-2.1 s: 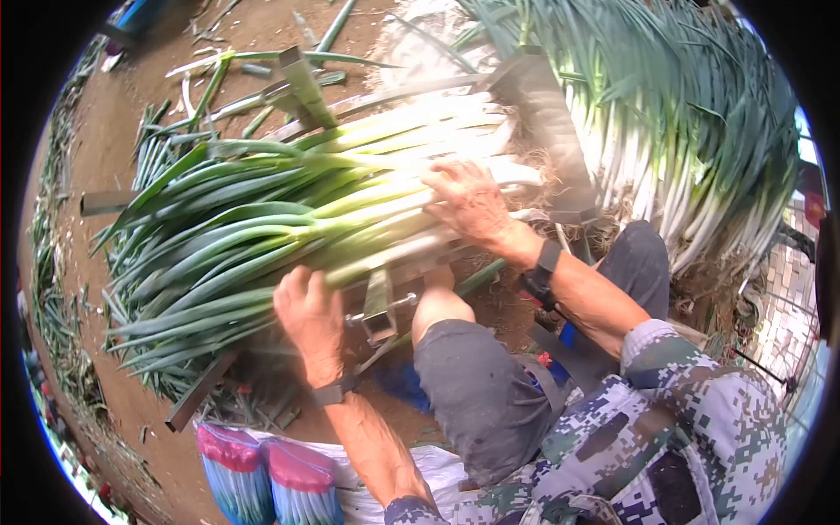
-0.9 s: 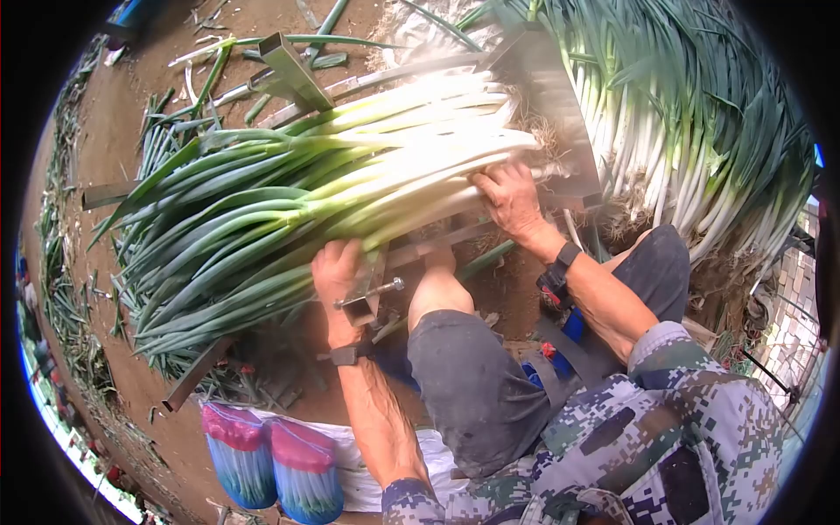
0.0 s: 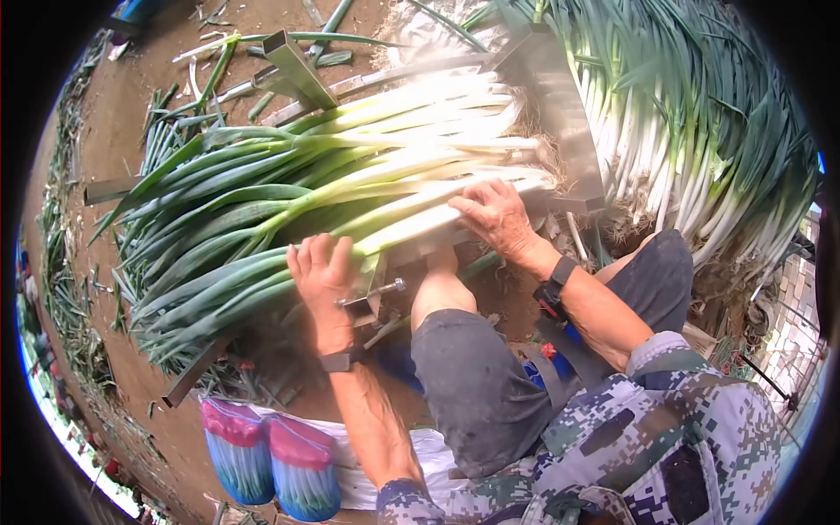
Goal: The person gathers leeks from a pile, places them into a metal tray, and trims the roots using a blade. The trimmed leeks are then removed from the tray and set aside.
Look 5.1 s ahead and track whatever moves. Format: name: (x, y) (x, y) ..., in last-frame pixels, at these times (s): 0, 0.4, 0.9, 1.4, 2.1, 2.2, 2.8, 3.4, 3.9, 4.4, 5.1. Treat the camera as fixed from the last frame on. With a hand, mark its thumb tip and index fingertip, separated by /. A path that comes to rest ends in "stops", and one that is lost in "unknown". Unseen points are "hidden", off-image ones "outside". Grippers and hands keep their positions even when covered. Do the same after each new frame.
leek with forked green leaves: (328, 194) (328, 194) (318, 220) (348, 213) (308, 244) (328, 271) (347, 255) (363, 241) stops
left hand: (354, 260)/(345, 238) (350, 264)/(348, 239) (301, 259)/(266, 250) (343, 227)/(321, 198) (284, 262)/(261, 257) (295, 263)/(265, 256) (335, 277)/(323, 252) (335, 207)/(326, 186) (313, 205)/(296, 180) (345, 233)/(327, 214) (342, 210)/(326, 202)
right hand: (465, 219)/(456, 201) (427, 182)/(417, 158) (399, 194)/(388, 174) (435, 186)/(433, 156) (436, 213)/(424, 196) (445, 236)/(434, 223) (426, 169)/(425, 149) (419, 182)/(416, 155) (416, 164)/(411, 146) (441, 177)/(445, 161) (560, 101)/(553, 108)

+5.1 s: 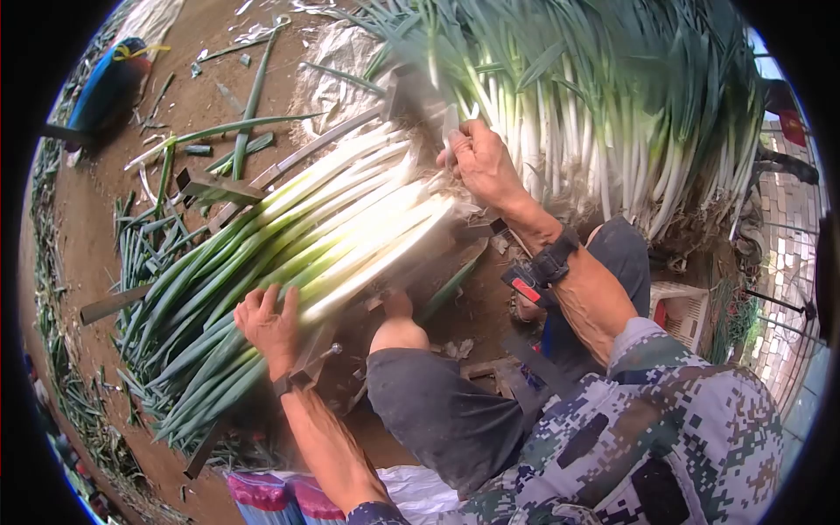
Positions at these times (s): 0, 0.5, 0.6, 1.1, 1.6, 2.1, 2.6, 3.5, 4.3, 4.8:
pair of slender leeks: hidden (481, 116) (476, 112) (484, 139) (475, 125) (490, 78) hidden (284, 237) hidden hidden
single leek with bent leaves: hidden (448, 52) (448, 52) (448, 52) (448, 52) (448, 52) hidden hidden (420, 75) (473, 71)
left hand: (291, 291)/(276, 288) (280, 298)/(266, 295) (276, 301)/(261, 298) (266, 311)/(254, 303) (272, 308)/(259, 302) (284, 300)/(268, 297) (291, 294)/(272, 295) (258, 273)/(233, 259) (273, 253)/(264, 249) (267, 276)/(260, 272)
right hand: (445, 134)/(445, 141) (530, 175)/(532, 166) (515, 190)/(518, 179) (521, 226)/(522, 216) (508, 224)/(501, 226) (559, 150)/(539, 160) outside/(670, 346) (417, 193)/(406, 175) (427, 124)/(439, 121) (487, 97)/(492, 99)

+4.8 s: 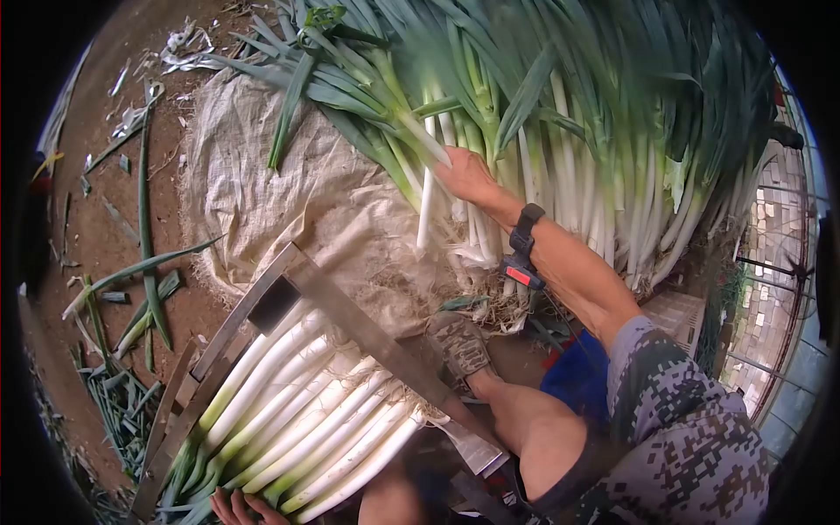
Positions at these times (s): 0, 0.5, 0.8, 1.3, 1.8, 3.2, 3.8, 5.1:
single leek with bent leaves: (407, 121) (322, 188) (230, 116) hidden (236, 467) (263, 449) (257, 473) hidden
left hand: (249, 494)/(240, 491) (240, 496)/(230, 489) (242, 497)/(233, 492) (242, 498)/(236, 495) outside outside (220, 491)/(200, 482) outside
right hand: (434, 166)/(441, 162) (404, 219)/(408, 204) (308, 183)/(312, 155) unknown

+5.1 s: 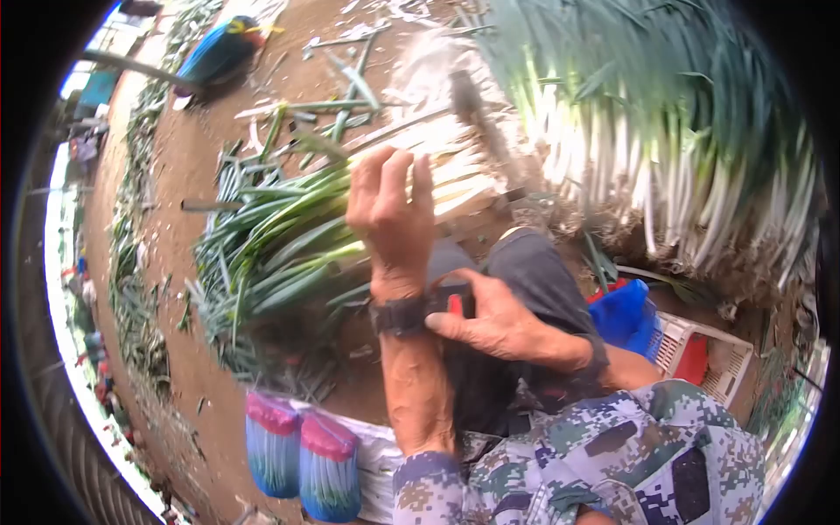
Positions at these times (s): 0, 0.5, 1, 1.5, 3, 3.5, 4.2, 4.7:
bunch of several leeks: hidden hidden hidden hidden (612, 112) (660, 208) (644, 339) (288, 377)
left hand: (415, 158)/(404, 156) (485, 169)/(480, 156) (523, 209)/(521, 197) (520, 213)/(517, 202) (478, 193)/(473, 188) (644, 244)/(624, 234) (641, 380)/(651, 340) (244, 431)/(236, 350)
right hand: (429, 324)/(439, 292) (499, 293)/(503, 241) (481, 342)/(469, 329) (529, 296)/(527, 262) (613, 186)/(614, 189) (655, 342)/(653, 317) (600, 472)/(645, 437) (554, 352)/(536, 351)

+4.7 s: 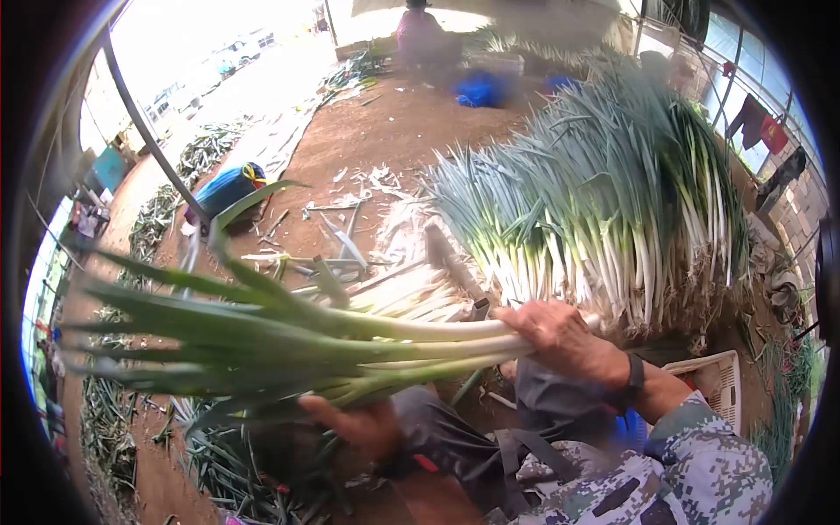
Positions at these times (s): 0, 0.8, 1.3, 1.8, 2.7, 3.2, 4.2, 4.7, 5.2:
bunch of several leeks: (354, 352) (347, 321) (336, 319) (339, 319) (343, 316) (343, 309) (354, 309) (358, 319) (356, 316)
left hand: (301, 404)/(308, 348) (332, 352)/(332, 349) (345, 335)/(337, 326) (328, 309)/(320, 301) (332, 317)/(324, 305) (331, 314)/(322, 304) (329, 302)/(326, 297) (324, 301)/(316, 295) (339, 341)/(325, 325)
right hand: (517, 337)/(499, 312) (420, 298)/(411, 279) (397, 282)/(399, 273) (396, 282)/(395, 274) (387, 302)/(388, 294) (385, 293)/(382, 284) (378, 285)/(383, 282) (406, 226)/(402, 230) (433, 199)/(405, 205)

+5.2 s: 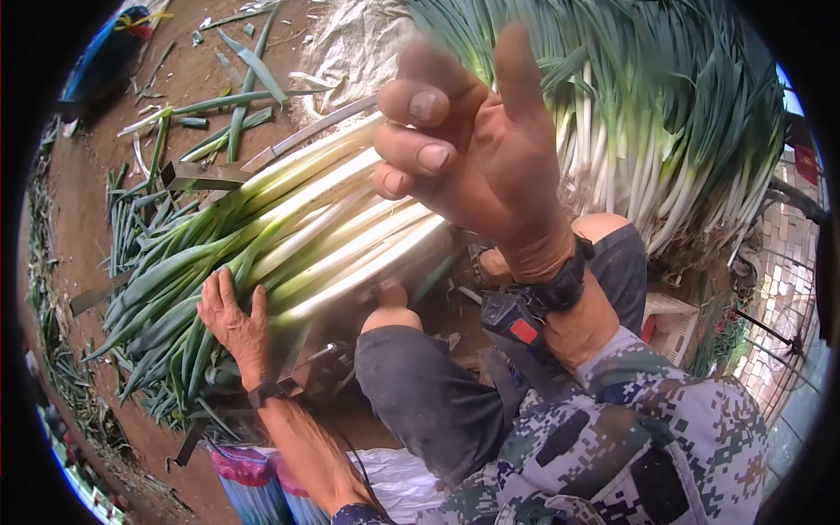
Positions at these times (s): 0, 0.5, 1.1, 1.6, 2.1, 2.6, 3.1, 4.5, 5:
bunch of several leeks: (269, 230) (269, 224) (267, 224) (259, 225) (268, 212) (268, 212) (268, 212) (268, 212) hidden
small handful of leeks: hidden hidden hidden hidden hidden (551, 92) (506, 100) (207, 242) (247, 295)
left hand: (251, 287)/(221, 268) (256, 272)/(228, 254) (241, 266)/(224, 249) (232, 255)/(233, 235) (262, 250)/(240, 232) (256, 244)/(234, 228) (245, 254)/(227, 232) (223, 311)/(208, 310) (241, 361)/(216, 360)
right hand: (519, 34)/(419, 37) (345, 212)/(344, 187) (356, 198)/(351, 182) (385, 173)/(385, 167) (349, 210)/(360, 157) (489, 108)/(486, 88) (499, 152)/(523, 140) (394, 384)/(304, 287) (376, 222)/(329, 211)

